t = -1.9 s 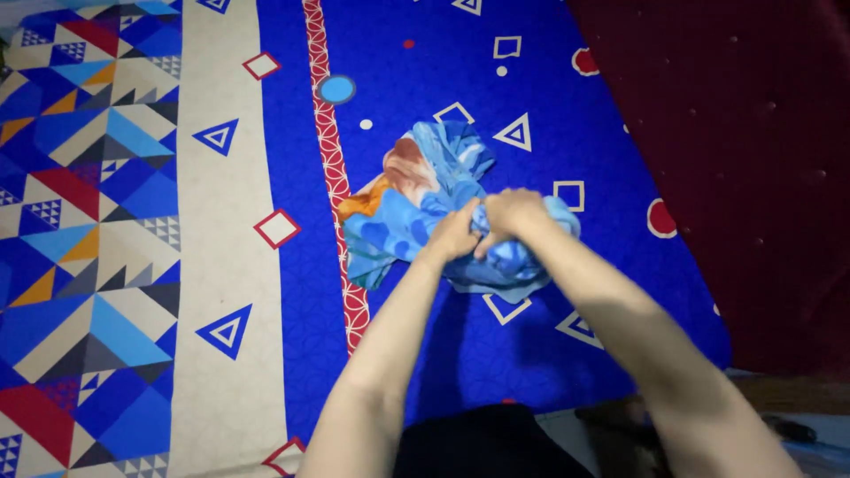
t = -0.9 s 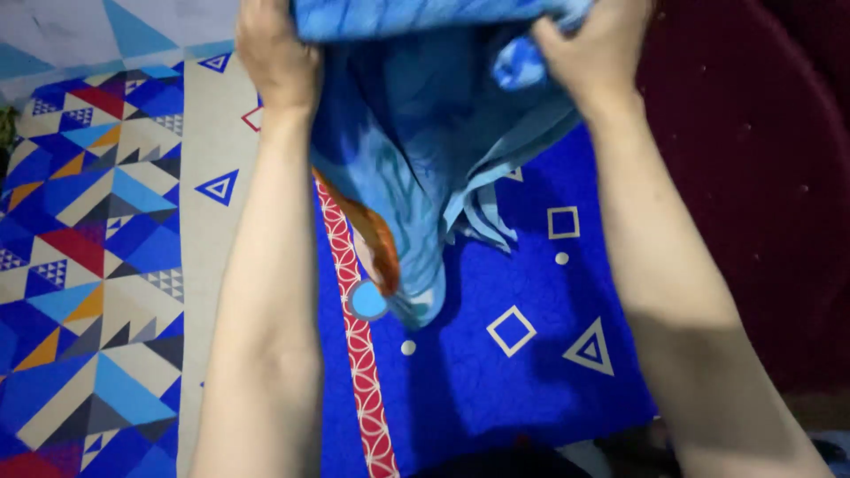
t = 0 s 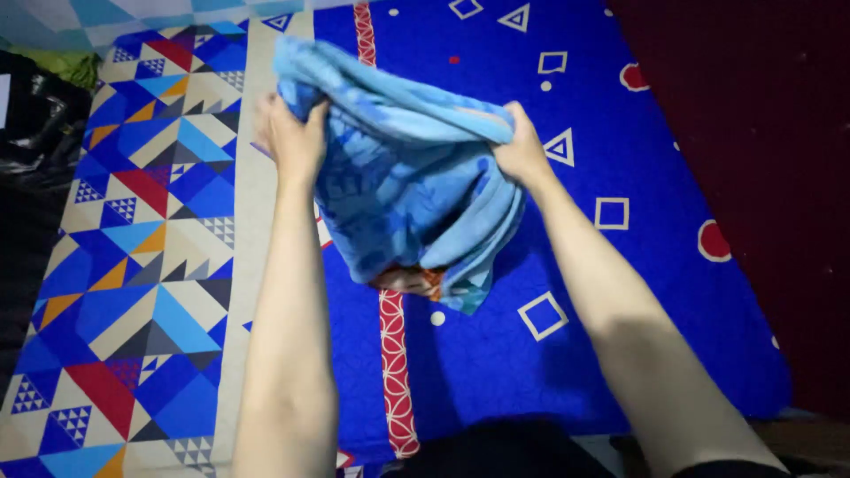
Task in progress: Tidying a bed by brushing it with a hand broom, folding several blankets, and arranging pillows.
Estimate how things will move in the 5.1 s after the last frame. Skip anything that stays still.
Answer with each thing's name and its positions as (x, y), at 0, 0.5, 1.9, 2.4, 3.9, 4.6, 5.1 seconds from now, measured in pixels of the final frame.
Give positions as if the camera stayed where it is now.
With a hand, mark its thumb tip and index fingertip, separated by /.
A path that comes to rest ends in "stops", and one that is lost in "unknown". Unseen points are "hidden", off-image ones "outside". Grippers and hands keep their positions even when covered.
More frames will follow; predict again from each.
light blue cartoon princess blanket: (412, 173) (445, 221) (424, 167) (442, 216) (492, 221) (539, 197) (518, 205)
left hand: (340, 103)/(312, 87) (438, 183)/(438, 150) (393, 178)/(393, 168) (405, 272)/(415, 262) (441, 194)/(442, 172) (447, 169)/(452, 148) (507, 135)/(495, 101)
right hand: (486, 134)/(495, 117) (445, 212)/(438, 161) (483, 177)/(481, 151) (509, 273)/(490, 259) (522, 152)/(519, 137) (604, 132)/(611, 113) (520, 124)/(524, 93)

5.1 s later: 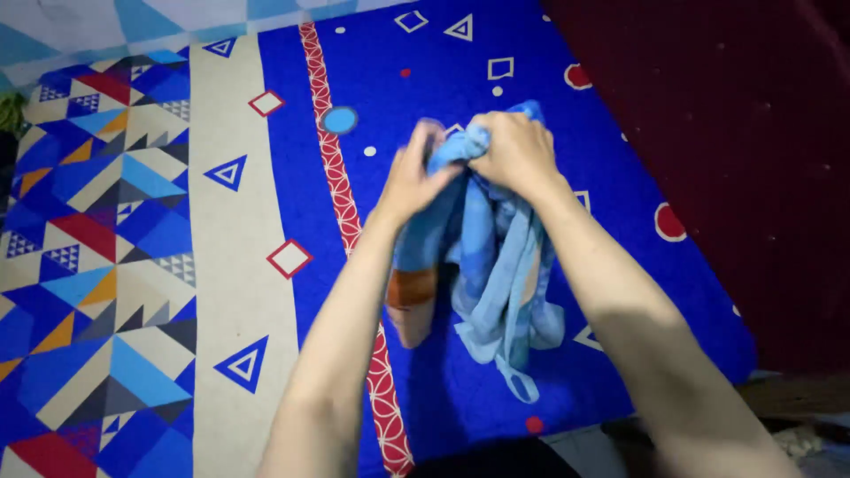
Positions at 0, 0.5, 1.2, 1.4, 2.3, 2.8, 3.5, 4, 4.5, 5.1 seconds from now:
light blue cartoon princess blanket: (478, 239) (462, 192) (429, 211) (437, 191) (416, 242) (425, 249) (391, 248) (383, 258) (371, 125) (370, 202)
left hand: (459, 167)/(443, 132) (329, 129)/(326, 99) (401, 171)/(393, 125) (383, 220)/(364, 174) (381, 163)/(385, 169) (431, 243)/(391, 161) (329, 224)/(259, 138) (311, 211)/(308, 201) (276, 56)/outside (351, 288)/(355, 259)
right hand: (471, 156)/(472, 123) (532, 72)/(543, 49) (405, 136)/(396, 119) (437, 61)/(444, 40) (387, 182)/(400, 158) (406, 188)/(402, 153) (391, 171)/(366, 145) (420, 178)/(406, 165) outside (452, 255)/(446, 240)

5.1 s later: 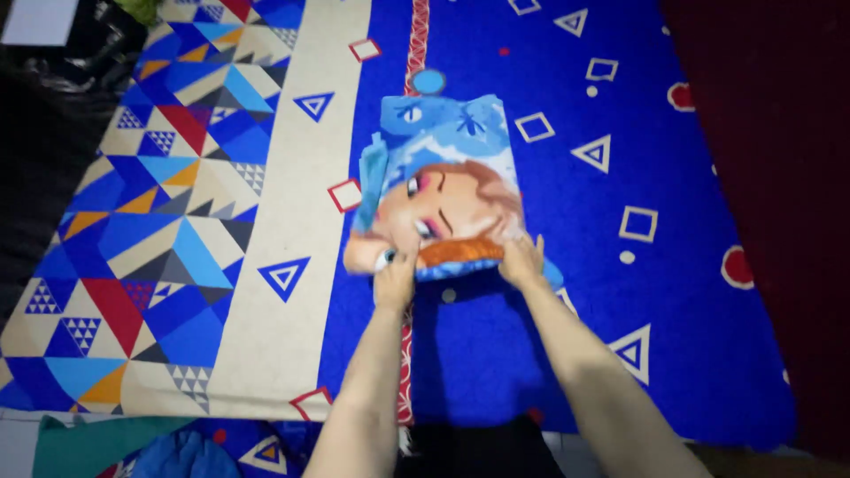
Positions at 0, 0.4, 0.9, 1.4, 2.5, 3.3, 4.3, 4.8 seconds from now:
light blue cartoon princess blanket: (441, 193) (448, 218) (457, 234) (462, 234) (454, 193) (453, 216) (450, 196) (458, 206)
left hand: (405, 269)/(414, 243) (412, 295)/(417, 284) (408, 326)/(418, 306) (406, 297)/(413, 283) (414, 244)/(423, 225) (362, 269)/(356, 261) (397, 231)/(409, 210) (442, 224)/(434, 196)
right hand: (508, 261)/(505, 245) (517, 296)/(503, 286) (536, 328)/(530, 323) (538, 323)/(524, 320) (493, 230)/(484, 212) (548, 247)/(549, 242) (490, 228)/(479, 208) (483, 225)/(489, 200)

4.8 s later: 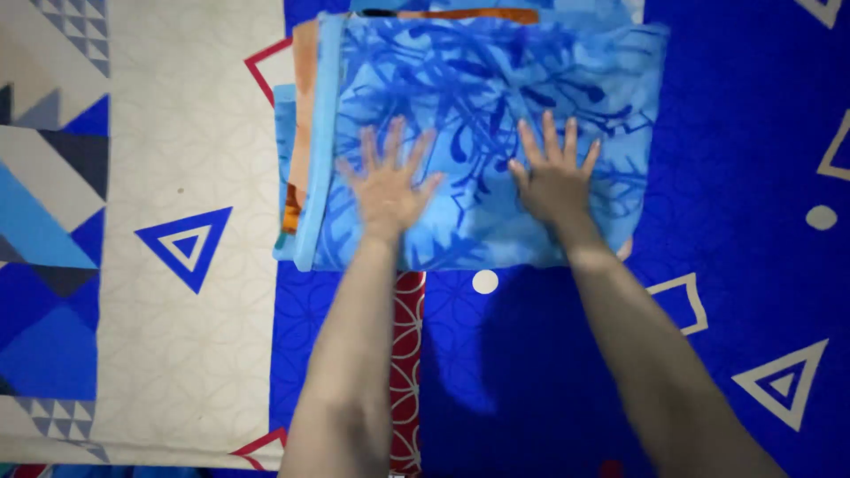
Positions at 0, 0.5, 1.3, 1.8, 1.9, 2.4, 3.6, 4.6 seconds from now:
light blue cartoon princess blanket: (471, 139) (466, 157) (478, 144) (475, 136) (484, 138) (456, 135) hidden hidden
left hand: (445, 175)/(430, 124) (316, 123)/(302, 92) (322, 161)/(310, 181) (359, 233)/(330, 222) (355, 232)/(330, 227) (320, 212)/(274, 199) outside outside
right hand: (509, 167)/(523, 123) (380, 92)/(372, 66) (325, 80)/(303, 62) (336, 219)/(328, 209) (329, 212)/(325, 199) (390, 174)/(378, 144) outside outside

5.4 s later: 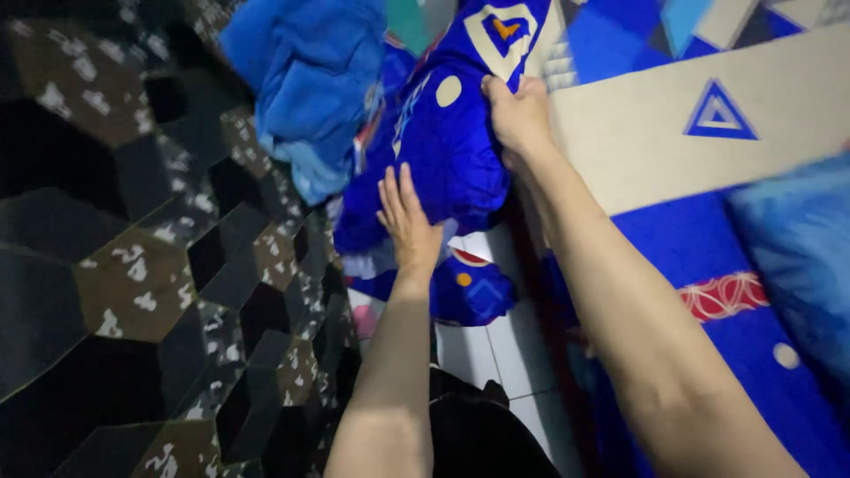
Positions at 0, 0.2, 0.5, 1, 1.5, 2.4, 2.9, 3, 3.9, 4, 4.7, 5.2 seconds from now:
royal blue geometric print pillow: (438, 133) (604, 141) (760, 174) (814, 223) outside outside outside outside outside outside outside outside
left hand: (452, 218)/(406, 163) (555, 243)/(559, 179) (682, 276)/(766, 223) outside outside outside outside outside outside outside outside outside
right hand: (486, 75)/(482, 90) (706, 75)/(692, 76) outside outside/(826, 265) outside outside outside outside outside outside outside outside

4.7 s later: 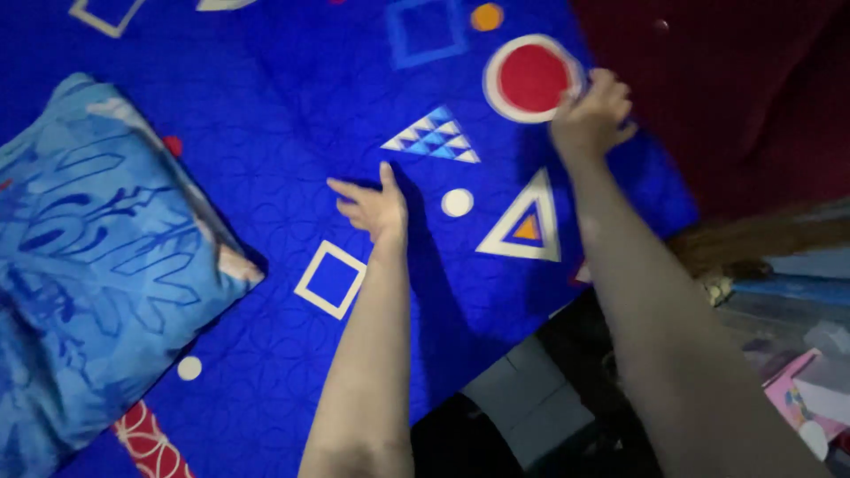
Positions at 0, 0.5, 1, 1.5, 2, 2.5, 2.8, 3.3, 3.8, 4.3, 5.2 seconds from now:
royal blue geometric print pillow: (471, 139) (484, 147) outside stops
left hand: (387, 165)/(325, 184) (441, 194)/(388, 219) (289, 326)/(249, 352) outside outside outside outside outside outside outside outside
right hand: (577, 100)/(593, 84) (469, 115)/(482, 74) (304, 317)/(288, 281) outside outside outside outside outside outside outside outside

